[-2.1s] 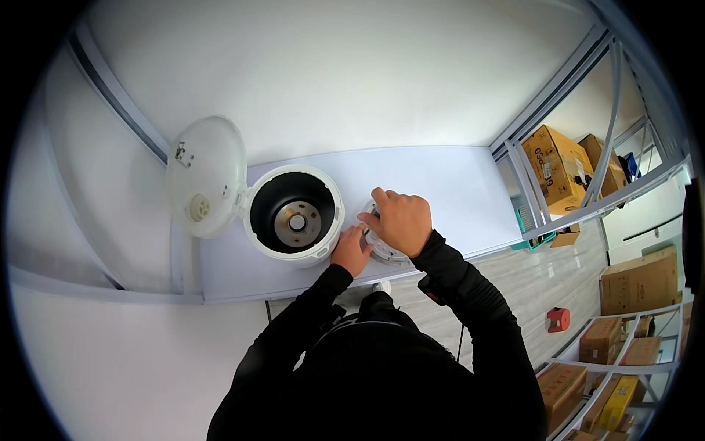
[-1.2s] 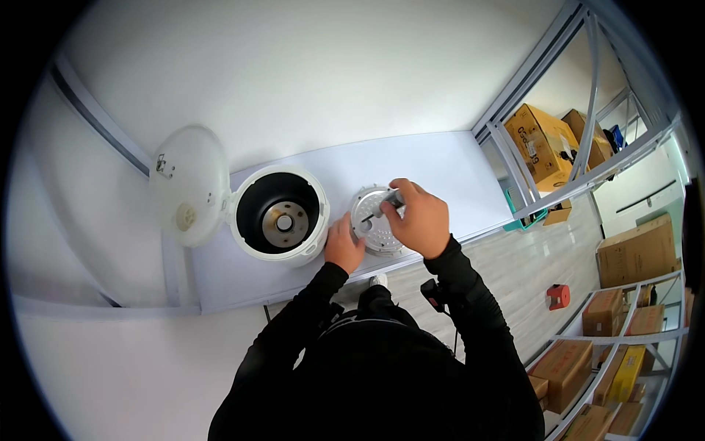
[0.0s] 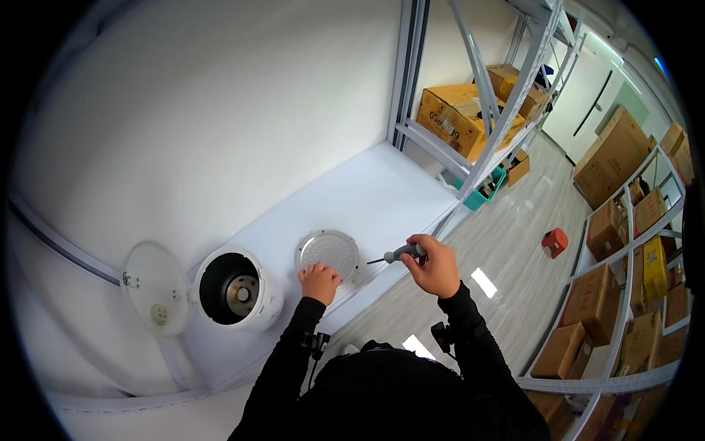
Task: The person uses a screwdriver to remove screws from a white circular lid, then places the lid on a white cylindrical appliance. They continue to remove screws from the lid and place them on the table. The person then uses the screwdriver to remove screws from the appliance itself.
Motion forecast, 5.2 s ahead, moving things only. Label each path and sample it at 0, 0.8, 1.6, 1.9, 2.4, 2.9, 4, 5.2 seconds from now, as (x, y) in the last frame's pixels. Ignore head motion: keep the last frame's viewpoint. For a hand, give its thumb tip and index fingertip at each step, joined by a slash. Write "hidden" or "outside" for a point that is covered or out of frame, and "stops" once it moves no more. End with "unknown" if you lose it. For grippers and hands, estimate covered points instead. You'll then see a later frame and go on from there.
grey-handled screwdriver: (397, 255) (390, 263) (385, 261) (391, 263) (440, 265) (470, 284) (431, 277) (341, 268)
left hand: (337, 278)/(335, 278) (341, 279)/(340, 278) (333, 269)/(331, 268) (342, 261)/(340, 257) (369, 268)/(368, 263) (401, 290)/(400, 285) (378, 292)/(365, 276) (338, 293)/(337, 288)
right hand: (404, 256)/(410, 241) (399, 265)/(405, 250) (396, 264)/(402, 251) (407, 266)/(412, 252) (465, 268)/(471, 251) (494, 285)/(498, 267) (455, 272)/(455, 264) (343, 272)/(341, 253)

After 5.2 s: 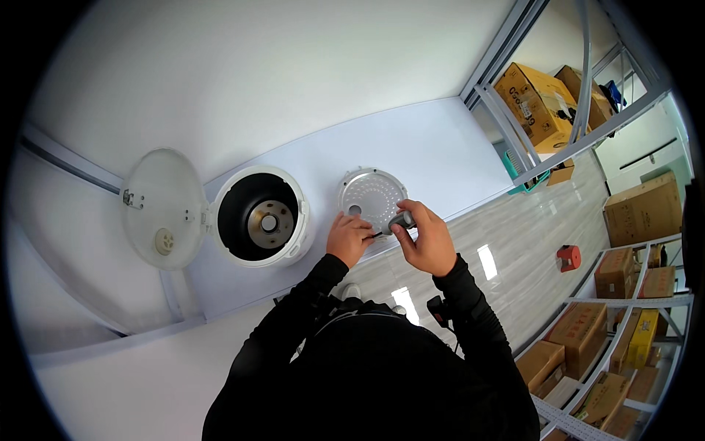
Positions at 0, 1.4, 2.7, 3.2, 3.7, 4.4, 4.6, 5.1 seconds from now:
grey-handled screwdriver: (397, 223) (387, 224) (379, 224) hidden hidden hidden hidden (412, 211)
right hand: (396, 228)/(401, 206) (380, 226)/(392, 206) (380, 227)/(385, 209) (363, 224)/(381, 208) (372, 229)/(377, 217) (370, 230)/(378, 216) (365, 233)/(372, 219) (422, 208)/(434, 202)

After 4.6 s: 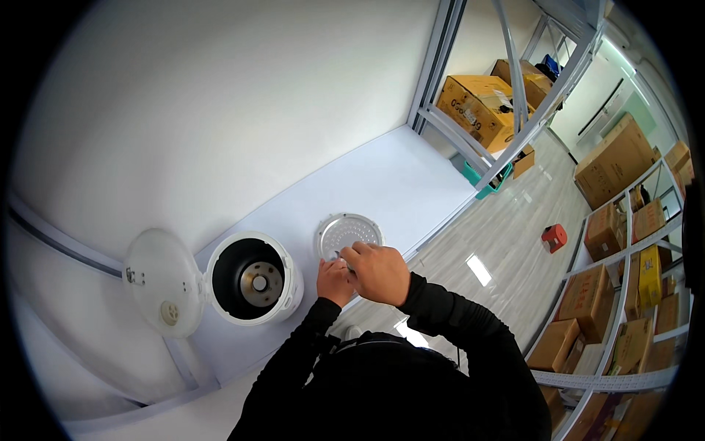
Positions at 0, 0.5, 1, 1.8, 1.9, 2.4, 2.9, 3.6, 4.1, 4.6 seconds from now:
grey-handled screwdriver: hidden (385, 242) (391, 211) (372, 203) (372, 199) (379, 211) stops
round dimpled metal inner lid with white rim: (348, 241) (350, 243) (348, 245) (344, 248) (343, 248) (344, 248) (333, 229) (268, 307) (271, 303) (278, 296)
white rice cooker with hinged lid: (250, 279) (250, 279) (250, 279) (250, 279) (250, 279) (250, 279) (250, 279) (250, 279) (218, 284) (246, 259)
left hand: (355, 274)/(351, 274) (359, 277)/(355, 276) (359, 271)/(356, 272) (343, 276)/(317, 275) (343, 275)/(317, 277) (345, 274)/(320, 278) (341, 259)/(306, 261) (269, 351)/(239, 351) (259, 337)/(233, 329) (253, 324)/(226, 310)
right hand: (348, 273)/(351, 259) (393, 238)/(403, 229) (403, 218)/(411, 215) (380, 221)/(376, 204) (376, 226)/(369, 207) (366, 238)/(359, 218) (371, 225)/(358, 191) (315, 272)/(287, 258) (299, 289)/(284, 273) (300, 322)/(285, 303)

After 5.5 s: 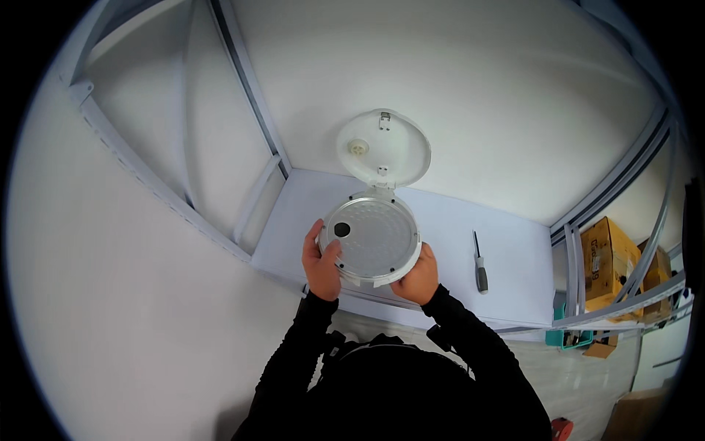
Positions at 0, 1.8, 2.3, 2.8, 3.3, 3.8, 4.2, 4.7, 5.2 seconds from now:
grey-handled screwdriver: (479, 263) (479, 263) (479, 263) (479, 263) (479, 263) (479, 263) (478, 264) (474, 262) (487, 251)
round dimpled metal inner lid with white rim: (369, 239) (381, 164) (383, 156) stops
left hand: (335, 243)/(322, 221) (347, 177)/(343, 163) (351, 178)/(340, 159) (345, 172)/(334, 158) (343, 186)/(330, 168) (352, 217)/(348, 204) (439, 283)/(441, 271) (440, 293)/(440, 286) (417, 290)/(414, 269)
right hand: (391, 272)/(389, 257) (423, 181)/(432, 181) (430, 182)/(437, 180) (429, 182)/(439, 181) (432, 208)/(442, 206) (460, 257)/(470, 250) (474, 287)/(485, 275) (469, 287)/(482, 273) (490, 257)/(497, 250)

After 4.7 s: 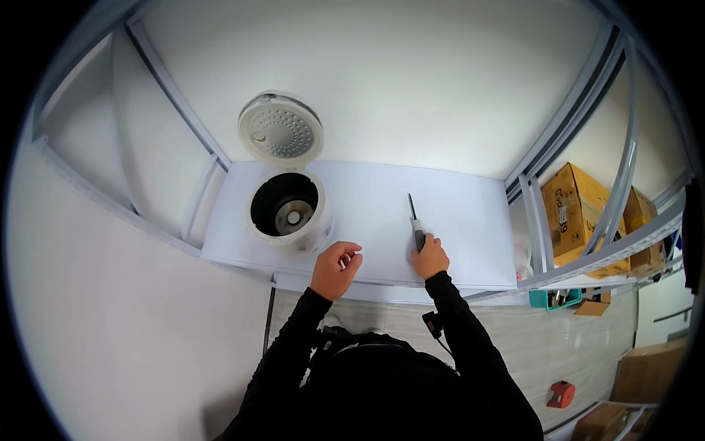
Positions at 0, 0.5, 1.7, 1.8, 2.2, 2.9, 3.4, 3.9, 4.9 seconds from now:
grey-handled screwdriver: (416, 225) (407, 208) (239, 185) (242, 187) (246, 189) (285, 195) (416, 212) (439, 234) (433, 213)
left hand: (358, 257)/(358, 250) (329, 255)/(322, 235) (278, 232)/(272, 201) (279, 232)/(273, 203) (280, 233)/(275, 209) (274, 227)/(269, 210) (346, 244)/(347, 231) (394, 261)/(396, 251) (369, 245)/(368, 241)
right hand: (413, 252)/(426, 235) (415, 214)/(424, 206) (282, 205)/(294, 194) (284, 204)/(296, 197) (284, 202)/(297, 194) (324, 210)/(334, 199) (419, 233)/(419, 221) (435, 257)/(434, 245) (419, 242)/(431, 215)

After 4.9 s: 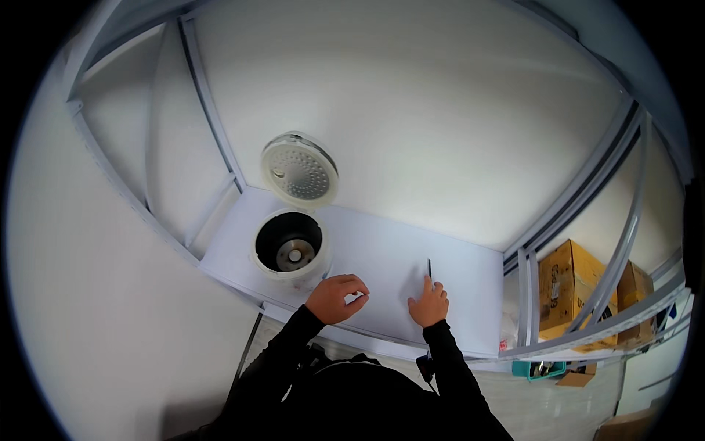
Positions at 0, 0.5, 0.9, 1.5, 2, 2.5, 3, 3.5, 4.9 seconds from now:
round dimpled metal inner lid with white rim: (300, 173) (300, 173) (300, 173) (301, 170) (299, 170) (294, 176) (351, 226) (384, 279) (371, 290)
left hand: (364, 297)/(363, 294) (278, 228)/(275, 225) (272, 200)/(266, 180) (275, 182)/(273, 174) (274, 182)/(272, 175) (266, 191)/(264, 182) (303, 233)/(306, 212) (349, 284)/(342, 265) (351, 305)/(344, 286)
right hand: (411, 301)/(427, 277) (366, 266)/(382, 237) (329, 222)/(356, 189) (328, 212)/(355, 191) (328, 214)/(355, 191) (331, 220)/(356, 195) (412, 260)/(416, 242) (406, 303)/(426, 281) (398, 307)/(414, 287)

